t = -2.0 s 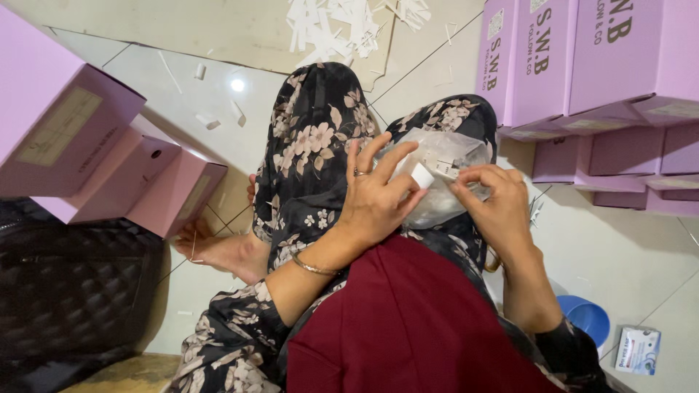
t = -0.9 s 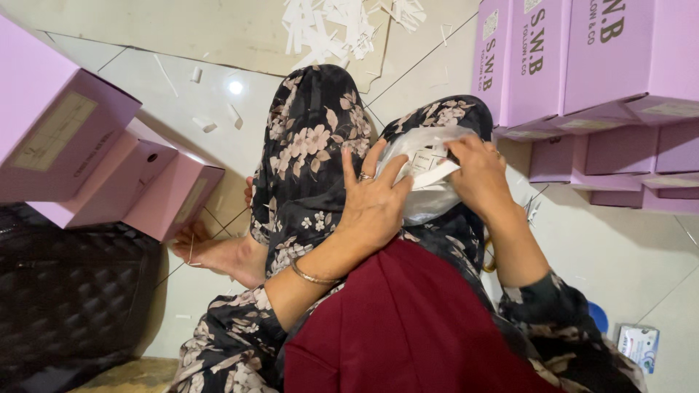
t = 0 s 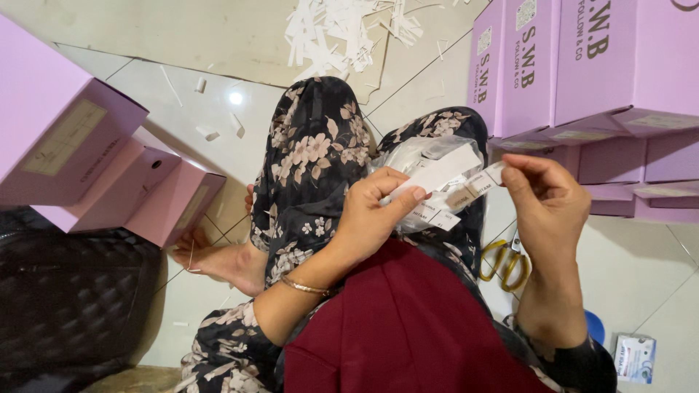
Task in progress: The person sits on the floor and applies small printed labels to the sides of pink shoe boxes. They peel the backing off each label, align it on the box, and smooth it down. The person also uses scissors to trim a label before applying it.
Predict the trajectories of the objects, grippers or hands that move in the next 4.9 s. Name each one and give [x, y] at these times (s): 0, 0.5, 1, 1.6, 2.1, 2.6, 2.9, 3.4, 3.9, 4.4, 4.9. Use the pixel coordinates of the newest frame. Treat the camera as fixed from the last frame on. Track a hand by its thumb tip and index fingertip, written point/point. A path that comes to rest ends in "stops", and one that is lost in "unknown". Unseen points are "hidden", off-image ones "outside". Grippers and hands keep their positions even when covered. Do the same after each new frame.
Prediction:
white printed VIGNA label: [472, 188] [435, 201] [441, 186] [454, 210] [419, 191] [417, 189] [426, 197] [422, 211] [406, 254] [399, 243] [413, 232]
white label strip: [439, 172] [439, 160] [420, 234] [420, 243] [411, 228] hidden hidden hidden hidden hidden hidden
left hand: [418, 194]/[422, 196] [416, 183]/[416, 194] [404, 190]/[412, 174] [419, 218]/[425, 191] [378, 193]/[379, 181] [371, 188]/[377, 178] [379, 200]/[382, 184] [365, 210]/[377, 186] [414, 258]/[422, 234] [408, 256]/[403, 238] [396, 246]/[391, 237]
right hand: [505, 172]/[508, 158] [461, 197]/[452, 179] [464, 196]/[459, 182] [485, 209]/[481, 193] [421, 247]/[428, 194] [434, 207]/[439, 192] [478, 215]/[466, 201] [470, 216]/[474, 205] [442, 251]/[450, 232] [430, 259]/[428, 248] [472, 226]/[476, 224]

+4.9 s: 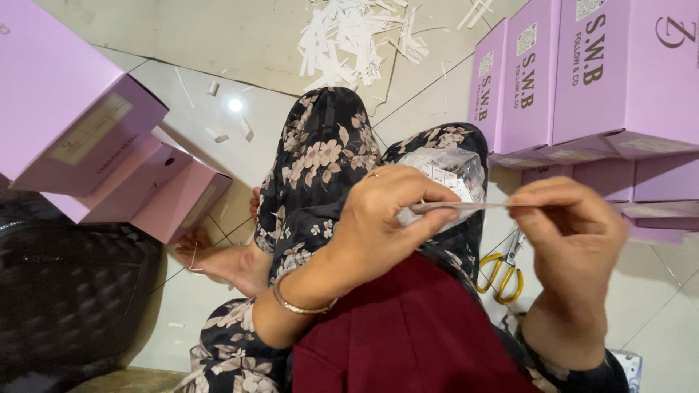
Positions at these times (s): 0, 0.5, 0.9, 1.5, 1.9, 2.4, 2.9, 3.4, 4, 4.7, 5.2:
white printed VIGNA label: [464, 205] [477, 204] [455, 224] [467, 216] [471, 214] [464, 227] [475, 229] [473, 226] [478, 229] [491, 233] [481, 240]
left hand: [453, 215]/[450, 204] [420, 215]/[450, 203] [469, 223]/[461, 222] [471, 215]/[465, 215] [469, 213]/[463, 211] [467, 212]/[471, 204] [466, 229]/[467, 230] [463, 234]/[459, 229] [467, 235]/[470, 234] [481, 240]/[482, 241] [474, 241]/[476, 244]
right hand: [518, 203]/[523, 201] [518, 218]/[534, 189] [492, 218]/[496, 202] [482, 213]/[491, 208] [483, 216]/[491, 215] [489, 208]/[491, 198] [485, 230]/[484, 210] [477, 230]/[477, 210] [485, 232]/[491, 212] [497, 235]/[516, 221] [490, 245]/[507, 233]

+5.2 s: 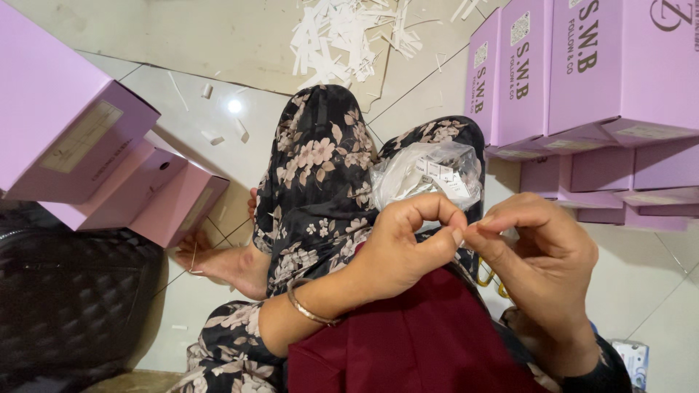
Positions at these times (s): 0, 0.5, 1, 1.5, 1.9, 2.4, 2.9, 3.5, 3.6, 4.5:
white printed VIGNA label: [463, 231] [473, 230] [470, 234] [470, 225] [487, 205] [485, 211] [478, 207] [471, 199] [472, 201] [473, 220]
left hand: [457, 233]/[459, 236] [463, 233]/[466, 233] [462, 233]/[465, 236] [460, 226]/[450, 230] [480, 244]/[473, 233] [487, 243]/[481, 233] [477, 238]/[470, 228] [469, 228]/[462, 222] [471, 228]/[462, 220] [470, 238]/[464, 235]
right hand: [473, 237]/[488, 224] [481, 234]/[500, 218] [478, 235]/[494, 219] [473, 238]/[488, 230] [481, 242]/[500, 241] [488, 242]/[493, 235] [484, 236]/[486, 235] [484, 238]/[488, 229] [481, 239]/[486, 229] [474, 242]/[477, 239]

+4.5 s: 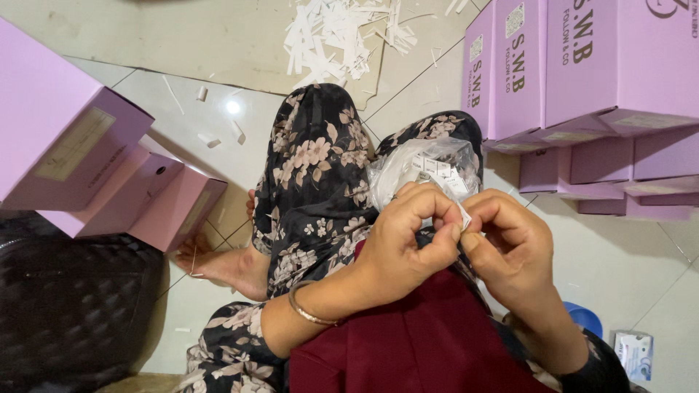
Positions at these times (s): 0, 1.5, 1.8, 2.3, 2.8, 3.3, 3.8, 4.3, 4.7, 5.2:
white printed VIGNA label: [462, 212] [463, 217] [463, 216] [455, 215] [451, 217] [451, 217] [446, 201] [449, 198] [458, 197] [448, 200]
left hand: [459, 230]/[453, 227] [455, 238]/[449, 229] [452, 231]/[452, 228] [444, 235]/[440, 227] [444, 235]/[439, 228] [446, 229]/[438, 228] [441, 224]/[436, 219] [430, 218]/[438, 211] [439, 223]/[437, 212] [416, 205]/[411, 198]
right hand: [465, 234]/[468, 230] [463, 236]/[467, 235] [470, 236]/[471, 233] [459, 240]/[462, 233] [451, 235]/[456, 232] [456, 236]/[460, 233] [451, 235]/[455, 218] [460, 222]/[459, 215] [459, 218]/[458, 215] [494, 198]/[494, 193]

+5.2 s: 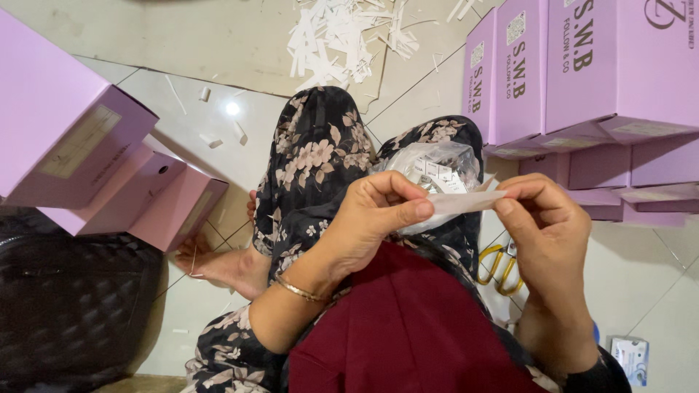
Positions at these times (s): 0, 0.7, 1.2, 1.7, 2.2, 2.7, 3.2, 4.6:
white printed VIGNA label: [457, 203] [429, 182] [420, 154] [452, 172] [448, 204] [429, 196] [480, 149] [576, 123]
label backing paper: [486, 193] [518, 177] hidden hidden hidden hidden hidden hidden
pink shoe box: [61, 116] [61, 116] [61, 116] [61, 116] [61, 116] [61, 116] [61, 116] [288, 133]
left hand: [425, 208]/[420, 201] [380, 183]/[377, 181] [399, 196]/[388, 192] [415, 222]/[426, 215] [402, 236]/[408, 234] [372, 230]/[378, 223] [113, 125]/outside [124, 182]/[157, 169]
right hand: [502, 202]/[502, 196] [558, 180]/[556, 179] [492, 197]/[490, 179] [475, 194]/[457, 177] [485, 182]/[484, 175] [468, 178]/[466, 179] [512, 164]/[515, 156] [593, 216]/[611, 171]

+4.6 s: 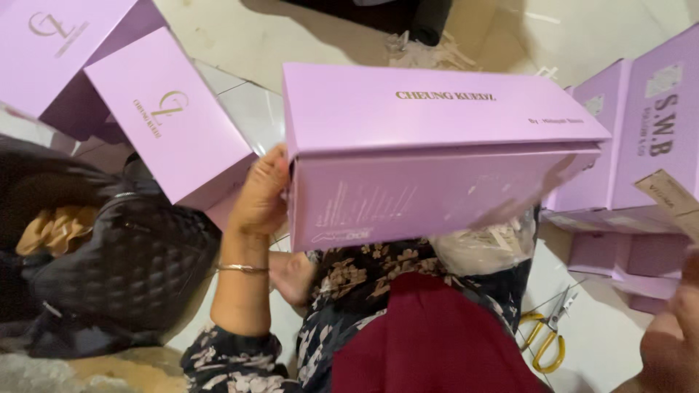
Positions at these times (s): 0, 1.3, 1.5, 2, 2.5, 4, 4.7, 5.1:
white printed VIGNA label: [672, 201] outside [698, 326] [679, 294] [687, 290] [692, 299] [675, 282] [666, 273]
pink shoe box: [437, 153] [575, 289] [590, 294] [587, 302] [582, 303] [586, 297] [577, 274] [576, 278]
left hand: [281, 165]/[302, 161] [574, 374]/[586, 231] [597, 372]/[619, 244] [597, 322]/[645, 258] [604, 332]/[634, 282] [610, 322]/[626, 265] [580, 302]/[599, 220] [591, 310]/[557, 249]
right hand: [680, 288]/outside outside outside outside outside outside outside outside

